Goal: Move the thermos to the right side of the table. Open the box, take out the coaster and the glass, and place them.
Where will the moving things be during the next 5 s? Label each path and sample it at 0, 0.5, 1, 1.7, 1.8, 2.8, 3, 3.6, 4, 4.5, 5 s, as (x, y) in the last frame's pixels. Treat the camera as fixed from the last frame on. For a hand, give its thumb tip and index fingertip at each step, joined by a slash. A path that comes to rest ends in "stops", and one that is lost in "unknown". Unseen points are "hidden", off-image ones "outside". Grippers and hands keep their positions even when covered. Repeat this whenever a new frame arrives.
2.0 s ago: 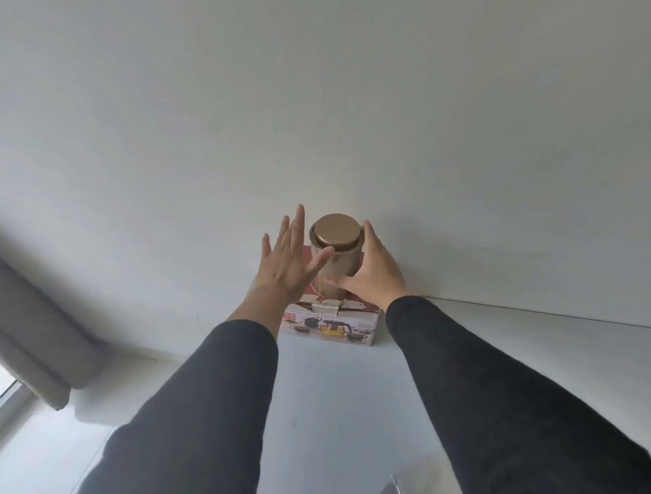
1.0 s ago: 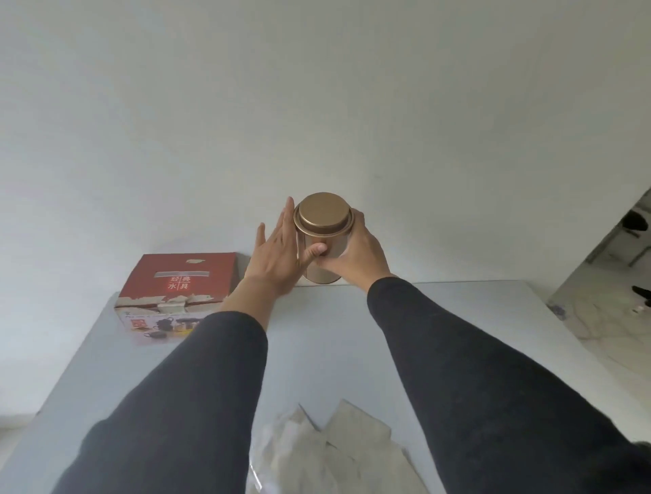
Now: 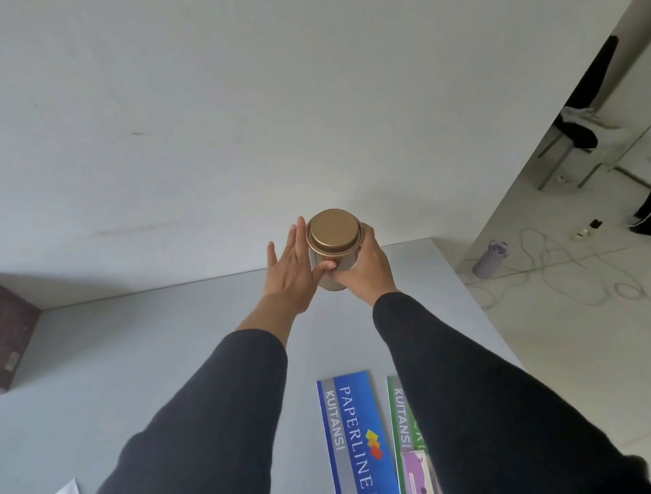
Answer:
red cardboard tea set box: (14, 334) (14, 334) (14, 334) (14, 334) (14, 334) (14, 334) (9, 332) outside outside outside outside
left hand: (329, 258)/(301, 220) (334, 259)/(320, 226) (334, 259)/(307, 232) (179, 267)/(138, 216) (83, 274)/(31, 218) outside outside outside outside outside outside
right hand: (321, 267)/(349, 224) (332, 265)/(350, 233) (330, 266)/(348, 236) (215, 285)/(271, 253) (132, 297)/(203, 258) outside outside outside outside outside outside

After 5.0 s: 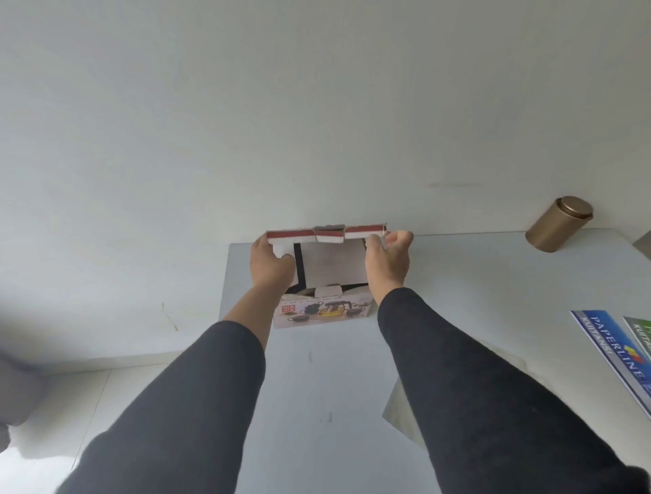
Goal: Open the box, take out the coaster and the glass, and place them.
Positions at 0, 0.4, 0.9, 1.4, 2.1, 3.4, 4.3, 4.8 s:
red cardboard tea set box: (325, 277) (317, 269) (316, 269) (320, 268) (313, 268) stops
round wooden coaster: hidden hidden hidden (347, 258) (342, 253) (339, 255) (339, 259) (373, 226)
round wooden coaster: hidden hidden hidden (307, 291) hidden (316, 285) (321, 287) (330, 258)
left hand: (279, 260)/(272, 234) (289, 241)/(278, 213) (266, 241)/(270, 212) (275, 278)/(266, 268) (314, 291)/(309, 262) (310, 283)/(316, 280) (310, 288)/(308, 287) (319, 236)/(315, 235)
right hand: (376, 239)/(385, 238) (338, 232)/(343, 213) (298, 261)/(303, 263) (379, 243)/(387, 237) (331, 278)/(335, 236) (329, 280)/(333, 236) (330, 281)/(334, 238) (361, 252)/(370, 201)

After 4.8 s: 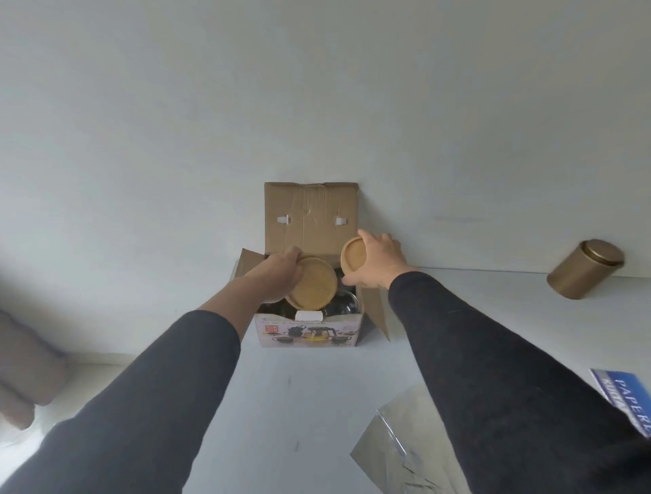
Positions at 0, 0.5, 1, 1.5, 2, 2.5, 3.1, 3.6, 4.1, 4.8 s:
round wooden coaster: (356, 256) (472, 268) (505, 292) (494, 292) (492, 288) (491, 285) (496, 288) stops
round wooden coaster: (310, 283) (417, 268) (456, 296) (452, 291) (453, 286) stops
glass cup with black handle: (344, 303) (344, 303) (344, 303) (344, 303) (344, 303) (344, 303) (344, 303) (344, 303) (336, 300) (433, 279)
left hand: (301, 260)/(301, 259) (398, 250)/(395, 245) (447, 289)/(433, 274) (461, 282)/(436, 268) (470, 297)/(453, 270) (477, 302)/(454, 261) (418, 260)/(407, 223) (318, 319)/(286, 273) (314, 328)/(284, 275) (381, 290)/(352, 250)
right hand: (342, 280)/(360, 230) (456, 290)/(476, 246) (497, 306)/(504, 275) (488, 306)/(491, 276) (489, 299)/(483, 275) (484, 300)/(485, 268) (453, 254)/(463, 231) (338, 301)/(357, 280) (323, 313)/(354, 292) (408, 286)/(443, 270)

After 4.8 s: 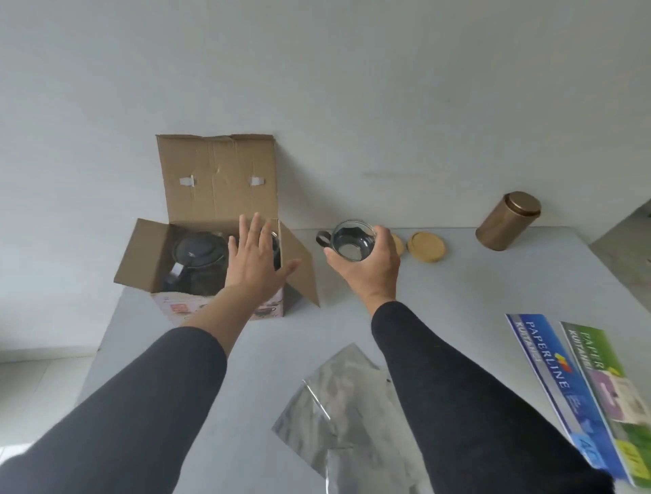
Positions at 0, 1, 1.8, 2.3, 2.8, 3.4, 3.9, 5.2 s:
glass cup with black handle: (352, 240) (443, 280) stops
glass cup with black handle: (261, 243) (261, 243) (261, 243) (258, 245) (283, 212) (395, 272) (395, 275) (396, 278)
left hand: (299, 256)/(266, 214) (398, 304)/(372, 273) (272, 244)/(251, 216) (231, 256)/(207, 225) (230, 236)/(211, 219) (366, 300)/(347, 272) (368, 309)/(345, 279) (199, 251)/(191, 228)
right hand: (325, 250)/(364, 230) (427, 285)/(453, 275) (298, 241)/(314, 213) (245, 258)/(268, 226) (261, 226)/(289, 192) (374, 278)/(403, 257) (378, 283)/(404, 263) (259, 278)/(259, 260)

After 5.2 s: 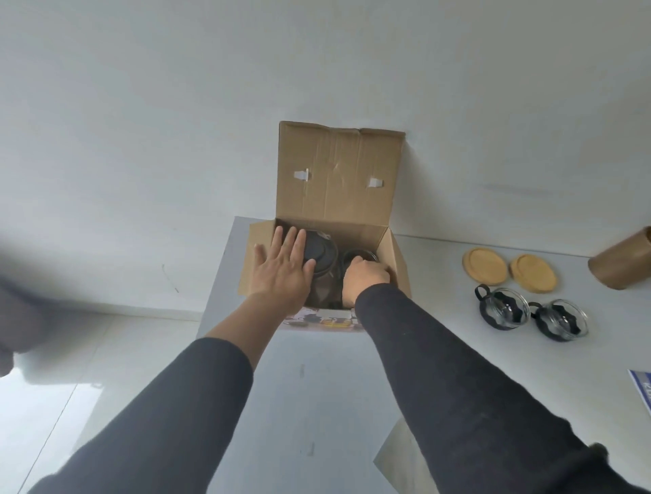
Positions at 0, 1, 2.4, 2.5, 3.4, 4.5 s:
glass cup with black handle: hidden (536, 316) (577, 366) stops
glass cup with black handle: (356, 259) (356, 259) (356, 259) (356, 259) hidden (513, 355)
left hand: (309, 256)/(299, 227) (463, 282)/(444, 261) (478, 313)/(472, 282) (443, 299)/(440, 265) (314, 257)/(305, 227) (468, 354)/(461, 322)
right hand: (358, 289)/(357, 268) (520, 330)/(561, 300) (569, 312)/(575, 293) (530, 294)/(533, 275) (357, 266)/(359, 242) (501, 368)/(538, 337)

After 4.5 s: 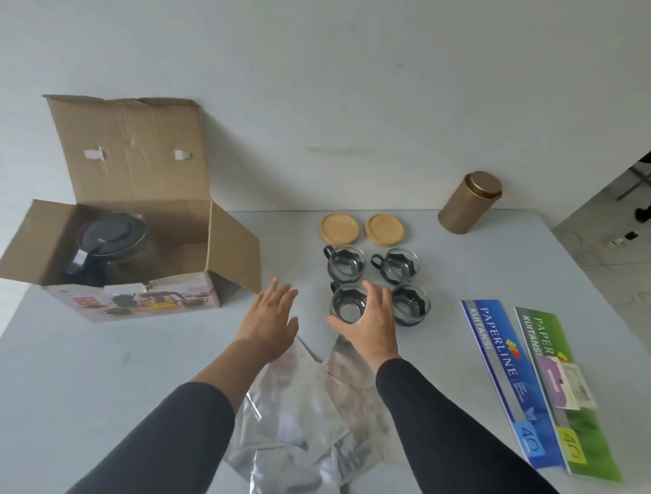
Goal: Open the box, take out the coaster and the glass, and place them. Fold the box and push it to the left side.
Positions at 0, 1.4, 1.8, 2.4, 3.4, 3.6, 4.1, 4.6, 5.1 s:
red cardboard tea set box: (142, 247) (142, 247) (139, 246) (121, 253) (137, 247) (140, 247) (139, 246) (139, 246) (80, 261)
glass teapot with black lid: (114, 244) (114, 244) (109, 241) (113, 216) (288, 242) (289, 248) stops
left hand: (296, 310)/(295, 281) (53, 248)/(61, 228) (54, 250)/(61, 232) (42, 249)/(50, 233) (210, 264)/(204, 277) (209, 263)/(204, 280) (213, 248)/(202, 268) (80, 273)/(21, 254) outside
right hand: (327, 317)/(362, 283) (96, 249)/(113, 261) (60, 257)/(94, 274) (94, 201)/(100, 215) (319, 227)/(304, 246) (315, 233)/(304, 246) (313, 243)/(309, 264) (220, 253)/(220, 294) (145, 276)/(185, 270)

